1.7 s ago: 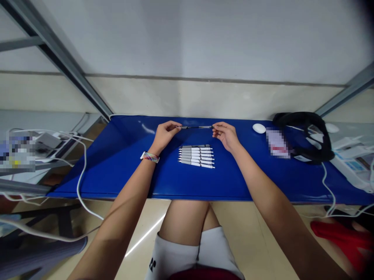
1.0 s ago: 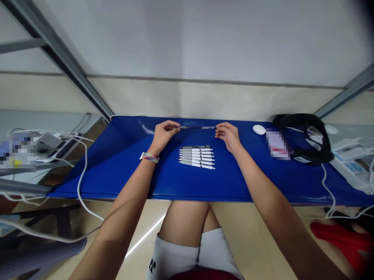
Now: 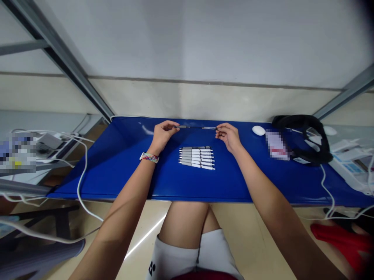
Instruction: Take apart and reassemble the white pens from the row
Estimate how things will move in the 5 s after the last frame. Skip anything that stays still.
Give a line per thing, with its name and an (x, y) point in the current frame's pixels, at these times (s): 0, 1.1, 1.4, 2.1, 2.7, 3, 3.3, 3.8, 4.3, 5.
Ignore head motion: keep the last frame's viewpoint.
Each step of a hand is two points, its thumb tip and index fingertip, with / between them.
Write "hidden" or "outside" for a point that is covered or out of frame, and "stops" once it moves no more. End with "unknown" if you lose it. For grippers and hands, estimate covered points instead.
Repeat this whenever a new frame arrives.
left hand: (180, 129)/(179, 126) (181, 130)/(179, 126) (181, 130)/(179, 127) (183, 132)/(181, 129) (187, 132)/(185, 130) (183, 125)/(181, 136) (184, 126)/(185, 130) (187, 131)/(186, 126) (187, 131)/(187, 130) (188, 133)/(185, 133)
right hand: (219, 130)/(219, 127) (218, 130)/(219, 128) (218, 130)/(218, 128) (214, 130)/(215, 129) (208, 132)/(209, 131) (206, 133)/(207, 131) (208, 132)/(208, 131) stops

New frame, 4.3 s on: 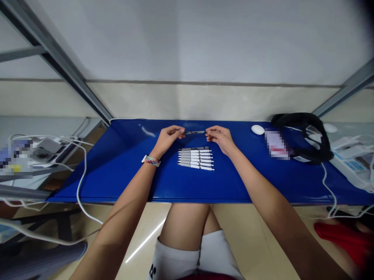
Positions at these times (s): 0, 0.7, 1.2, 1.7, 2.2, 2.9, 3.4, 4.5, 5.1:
right hand: (207, 132)/(207, 131) (207, 132)/(207, 132) (207, 132)/(207, 131) (208, 130)/(208, 128) (209, 129)/(207, 128) (212, 130)/(209, 124) stops

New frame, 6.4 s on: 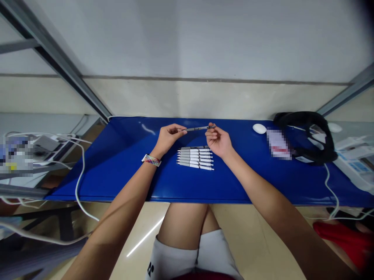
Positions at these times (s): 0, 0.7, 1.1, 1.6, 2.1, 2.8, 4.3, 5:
dark gray translucent pen: (198, 128) (197, 128) (197, 128) (197, 128) (197, 127) (195, 130) (196, 146) (195, 145)
left hand: (188, 132)/(186, 130) (188, 132)/(186, 130) (188, 132)/(186, 130) (188, 131)/(186, 129) (187, 132)/(185, 129) (186, 133)/(184, 131) (185, 143)/(186, 147) (185, 130)/(188, 133)
right hand: (211, 124)/(212, 123) (213, 125)/(212, 123) (213, 126)/(212, 122) (212, 126)/(211, 123) (213, 124)/(211, 122) (203, 131)/(202, 128) (206, 143)/(203, 145) (209, 135)/(205, 134)

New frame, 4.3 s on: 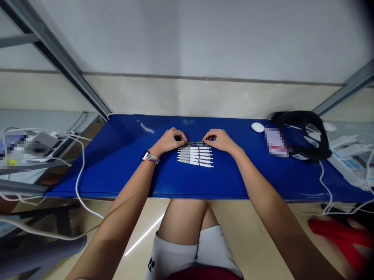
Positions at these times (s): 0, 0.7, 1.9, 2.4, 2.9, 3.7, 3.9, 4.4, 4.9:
white pen with gray grip: (195, 163) (195, 163) (197, 141) (196, 127) stops
left hand: (185, 141)/(186, 144) (185, 128)/(188, 131) (187, 130)/(190, 136) (190, 128)/(189, 127) (187, 130)/(188, 131) (187, 131)/(188, 128) (187, 132)/(188, 130) (187, 130)/(186, 129) (185, 127)/(185, 129)
right hand: (206, 141)/(203, 142) (209, 133)/(205, 132) (205, 145)/(203, 145) (207, 126)/(206, 125) (206, 130)/(206, 129) stops

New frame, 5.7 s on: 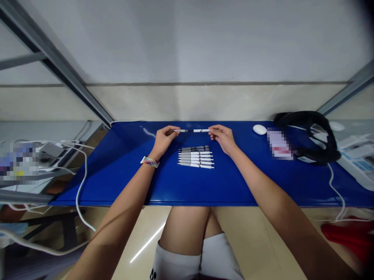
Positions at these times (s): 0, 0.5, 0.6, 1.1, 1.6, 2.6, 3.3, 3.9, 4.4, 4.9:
right hand: (210, 130)/(210, 129) (212, 130)/(212, 128) (214, 129)/(213, 128) (217, 127)/(217, 127) (218, 128)/(217, 127) (207, 133)/(207, 130) (207, 133)/(207, 131) (212, 128)/(209, 126) (212, 126)/(209, 125) (213, 125)/(209, 126)

